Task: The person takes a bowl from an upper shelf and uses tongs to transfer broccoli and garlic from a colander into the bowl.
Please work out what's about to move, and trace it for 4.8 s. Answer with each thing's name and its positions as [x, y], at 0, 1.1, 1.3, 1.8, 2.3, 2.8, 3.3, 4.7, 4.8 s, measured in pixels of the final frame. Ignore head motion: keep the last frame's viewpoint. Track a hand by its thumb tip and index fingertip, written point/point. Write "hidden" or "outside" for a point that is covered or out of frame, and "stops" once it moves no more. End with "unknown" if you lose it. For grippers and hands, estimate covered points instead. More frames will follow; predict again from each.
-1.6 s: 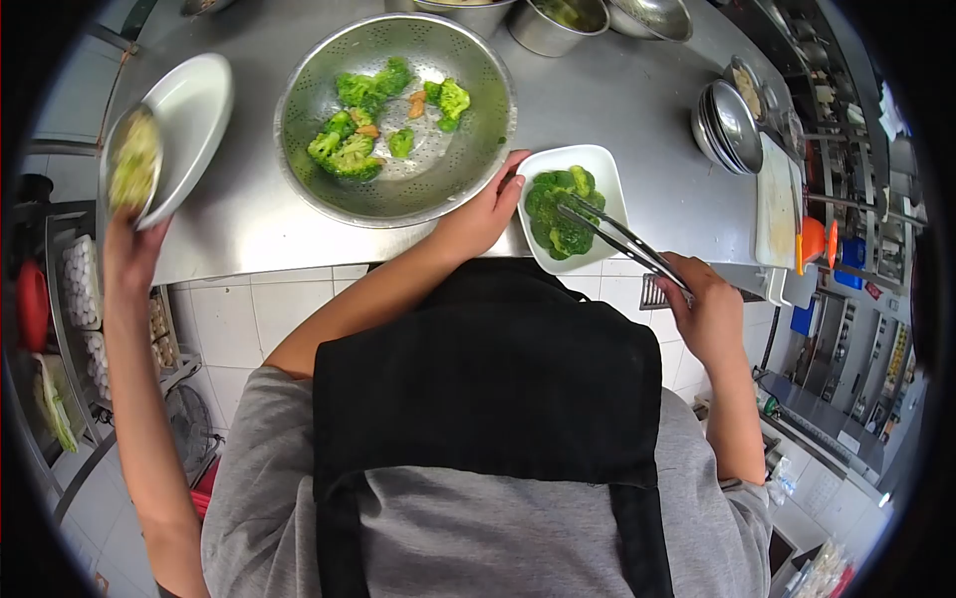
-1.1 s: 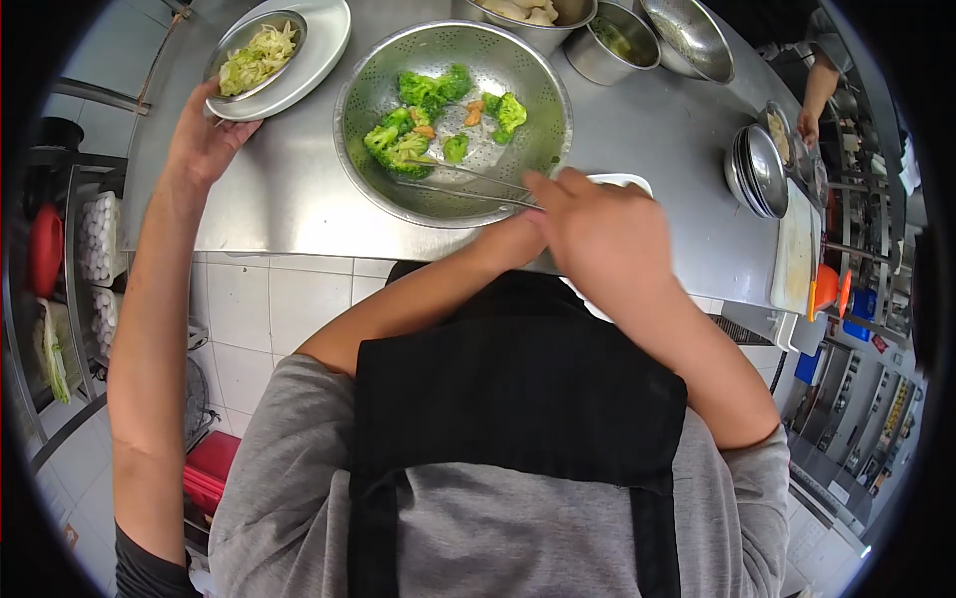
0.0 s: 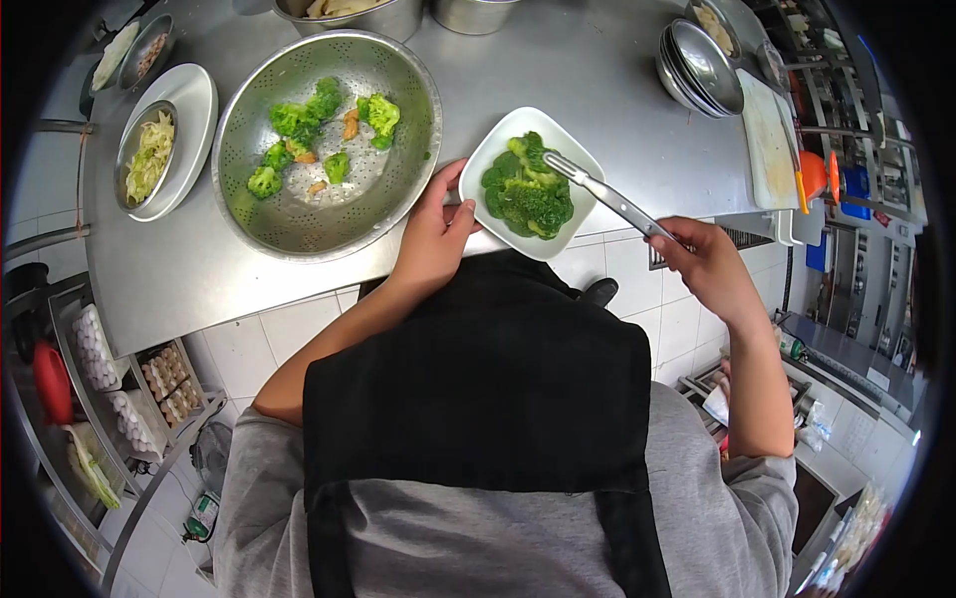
metal tongs with black grips: [609, 197] [632, 178] [631, 183] [640, 172] [616, 163] [592, 131] [608, 191] [603, 143] [565, 121]
long-stemmed broccoli floret: [529, 152] [539, 152] [532, 149] [540, 150] [521, 150] [515, 149] [532, 160] [541, 168] [541, 168]
right hand: [651, 240]/[652, 244] [681, 198]/[678, 176] [688, 200]/[685, 180] [697, 186]/[700, 181] [676, 176]/[683, 166] [646, 142]/[653, 133] [669, 217]/[669, 201] [653, 176]/[649, 150] [626, 159]/[621, 130]

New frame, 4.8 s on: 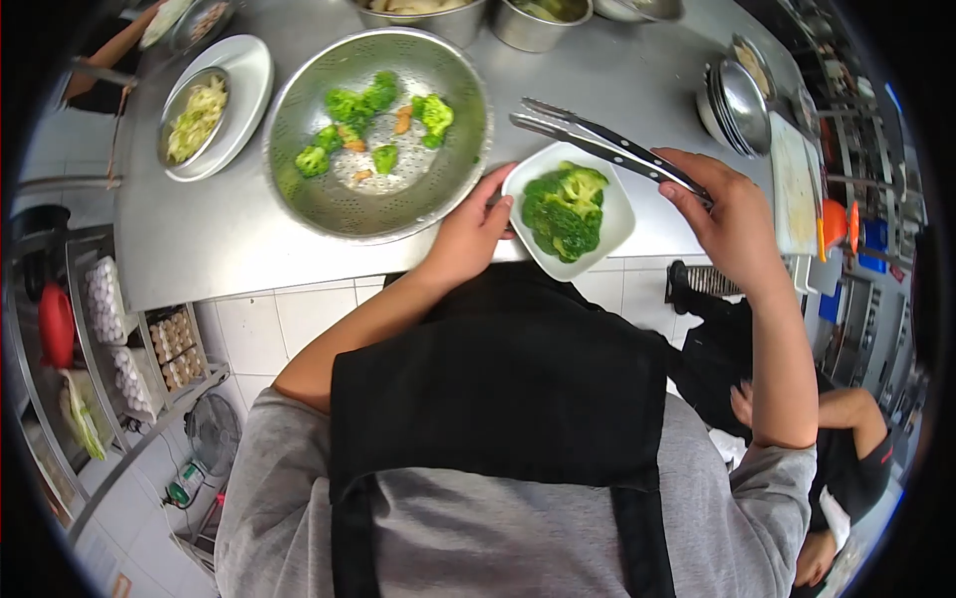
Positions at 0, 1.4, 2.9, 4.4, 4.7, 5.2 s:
metal tongs with black grips: [609, 145] [640, 223] [491, 133] [663, 271] [635, 197] [424, 130]
white square bowl: [568, 209] [569, 211] [560, 217] [572, 214] [569, 215] [548, 253]
pale green broccoli floret: [436, 115] [579, 200] hidden hidden hidden hidden
dark green broccoli floret: [382, 90] [382, 90] [382, 90] [602, 223] [590, 223] hidden
right hand: [661, 187]/[659, 159] [672, 257]/[680, 246] [545, 159]/[558, 137] [704, 314]/[712, 290] [686, 256]/[693, 222] [458, 153]/[472, 132]

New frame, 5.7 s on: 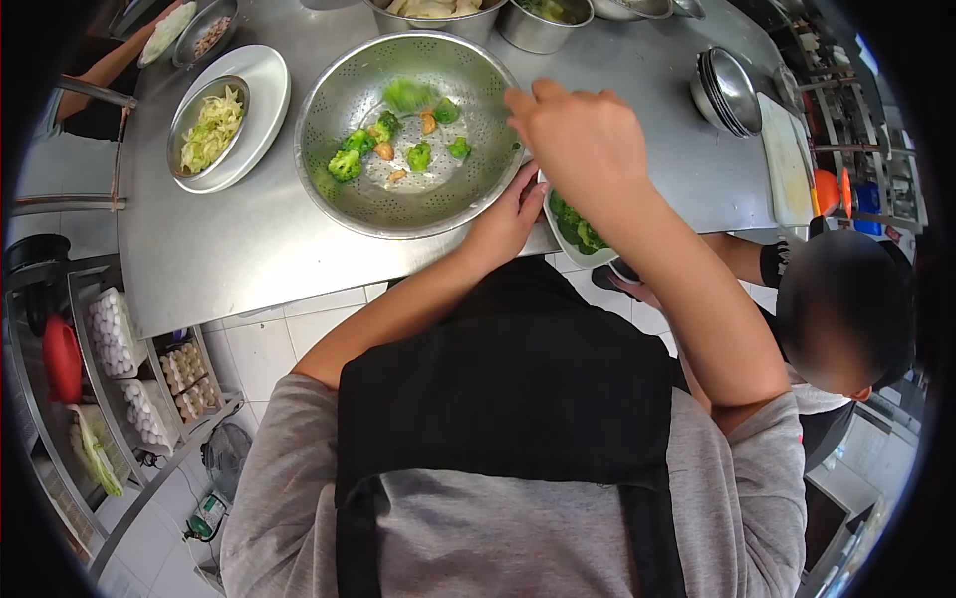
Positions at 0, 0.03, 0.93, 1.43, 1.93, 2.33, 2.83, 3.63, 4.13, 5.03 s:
metal tongs with black grips: [478, 99] [485, 115] [680, 216] [650, 231] [560, 147] [437, 126] [504, 109] [687, 159] [677, 155] [657, 172]
white square bowl: [578, 235] [578, 235] [590, 200] [590, 202] [582, 199] [586, 222] [589, 213] stops
large broccoli floret: [406, 96] [420, 106] [632, 158] [602, 176] hidden hidden hidden hidden hidden hidden
medium broccoli floret: hidden hidden [378, 126] [378, 126] [378, 126] [368, 127] [426, 123] [614, 181] [620, 189] [607, 189]
left hand: [547, 188]/[546, 162] [547, 189]/[546, 163] [543, 221]/[532, 189] [544, 226]/[531, 194] [539, 206]/[531, 177] [534, 205]/[533, 191] [540, 183]/[541, 168] [548, 174]/[551, 150] stops
right hand: [527, 116]/[535, 102] [529, 125]/[536, 110] [691, 267]/[692, 263] [668, 279]/[678, 270] [609, 190]/[617, 162] [498, 147]/[502, 131] [598, 114]/[582, 102] [754, 143]/[739, 128] [734, 137]/[711, 124] [701, 183]/[694, 167]

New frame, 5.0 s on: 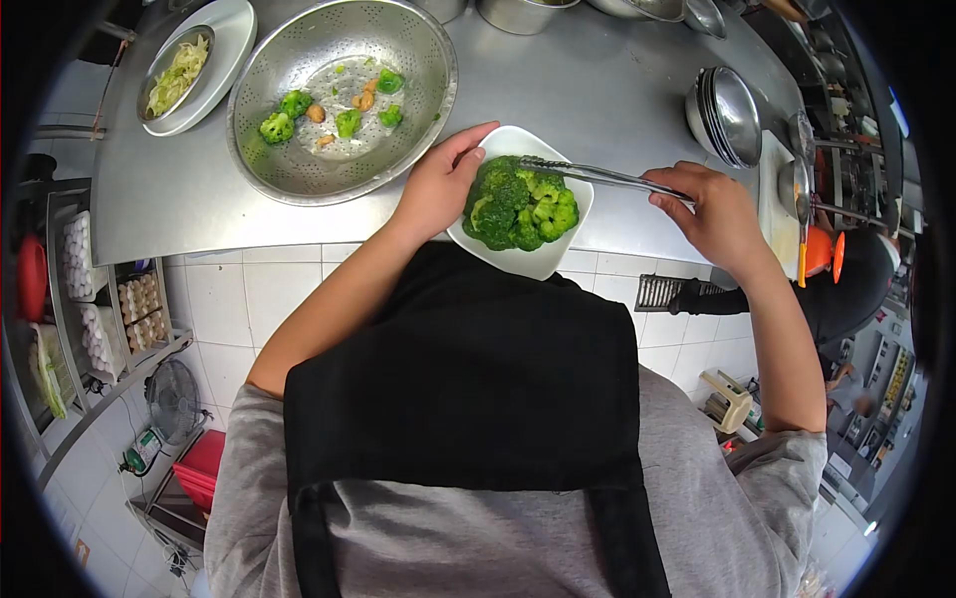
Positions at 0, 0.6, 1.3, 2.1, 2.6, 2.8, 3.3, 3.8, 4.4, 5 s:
metal tongs with black grips: [605, 176] [594, 241] [590, 190] [435, 111] [356, 57] [381, 81] [412, 60] [601, 247] [583, 267] [320, 124]
small broccoli floret: [296, 103] [296, 103] [296, 103] [296, 103] [288, 74] [320, 90] [333, 76] [556, 204] [552, 208] hidden
left hand: [481, 152]/[494, 130] [482, 151]/[495, 130] [482, 151]/[494, 130] [459, 164]/[470, 143] [439, 196]/[447, 164] [439, 196]/[449, 165] [439, 199]/[450, 170] [442, 201]/[456, 172] [439, 198]/[452, 170] [436, 202]/[446, 169]
right hand: [657, 199]/[653, 180] [613, 276]/[616, 257] [626, 218]/[626, 211] [507, 139]/[505, 107] [400, 71]/[408, 57] [437, 75]/[429, 51] [470, 73]/[479, 56] [649, 281]/[648, 257] [628, 296]/[629, 266] [392, 130]/[379, 98]

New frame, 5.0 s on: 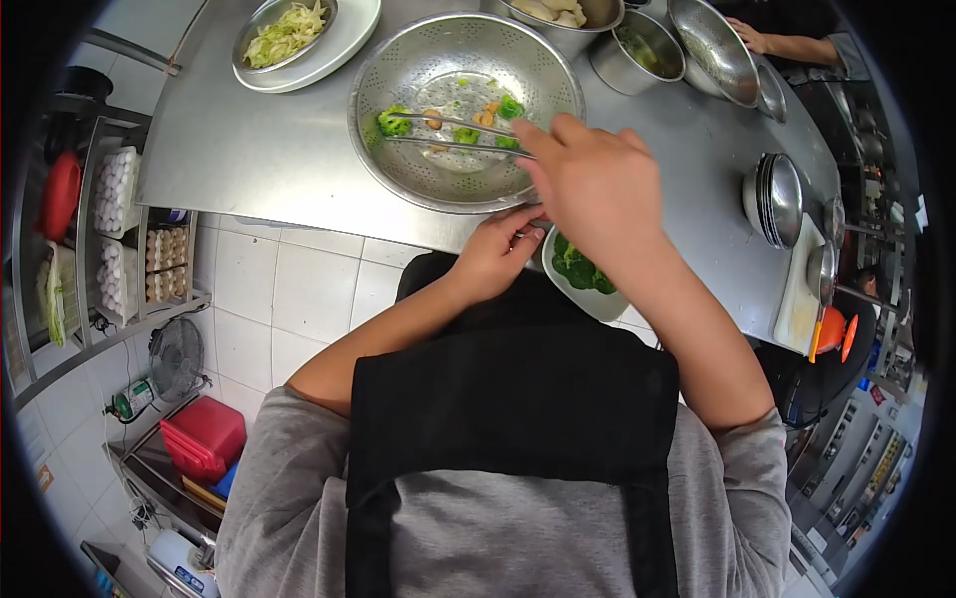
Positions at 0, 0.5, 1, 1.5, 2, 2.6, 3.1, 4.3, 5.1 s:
metal tongs with black grips: [471, 136] [522, 79] [555, 90] [527, 98] [548, 76] [664, 287] [650, 274] [614, 197] [530, 135]
white square bowl: [587, 269] [587, 269] [587, 269] [587, 269] [587, 269] [605, 249] stops
round broccoli floret: [394, 123] [463, 77] [467, 81] [470, 84] [551, 160] [636, 262] [624, 266] hidden hidden
right hand: [538, 165]/[534, 132] [569, 100]/[578, 86] [582, 108]/[590, 92] [580, 115]/[581, 98] [576, 88]/[595, 83] [675, 337]/[683, 324] [652, 326]/[662, 312] [652, 246]/[662, 228] [579, 146]/[591, 139]

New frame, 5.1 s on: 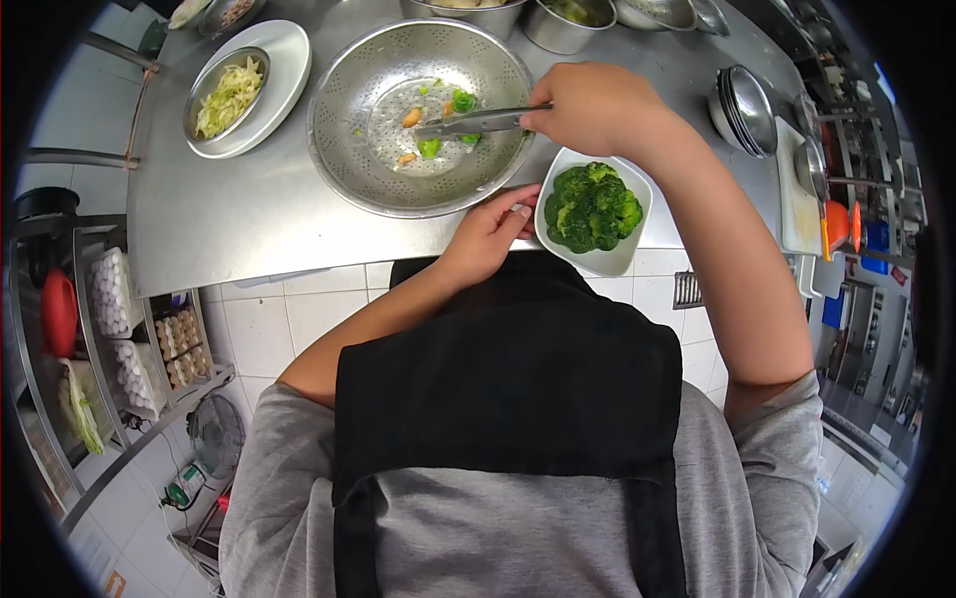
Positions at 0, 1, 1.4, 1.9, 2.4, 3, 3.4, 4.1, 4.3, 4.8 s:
metal tongs with black grips: [485, 120] [645, 272] [641, 262] [642, 277] [639, 184] [542, 109] [706, 201] [691, 200] [689, 197] [689, 176]
small bright broccoli floret: [429, 145] [628, 215] [627, 206] [624, 198] hidden hidden hidden hidden hidden hidden
small dark broccoli floret: [463, 100] [463, 100] [463, 100] [463, 100] [463, 100] [467, 95] [631, 180] [617, 184] stops
left hand: [526, 210]/[541, 188] [548, 211]/[538, 167] [547, 213]/[536, 168] [546, 210]/[535, 166] stops
right hand: [536, 115]/[545, 105] [649, 315]/[660, 301] [644, 305]/[657, 291] [642, 315]/[656, 298] [671, 239]/[680, 213] [620, 146]/[621, 126] [752, 228]/[747, 235] [733, 217]/[728, 229] [734, 219]/[735, 228] [736, 194]/[739, 190]

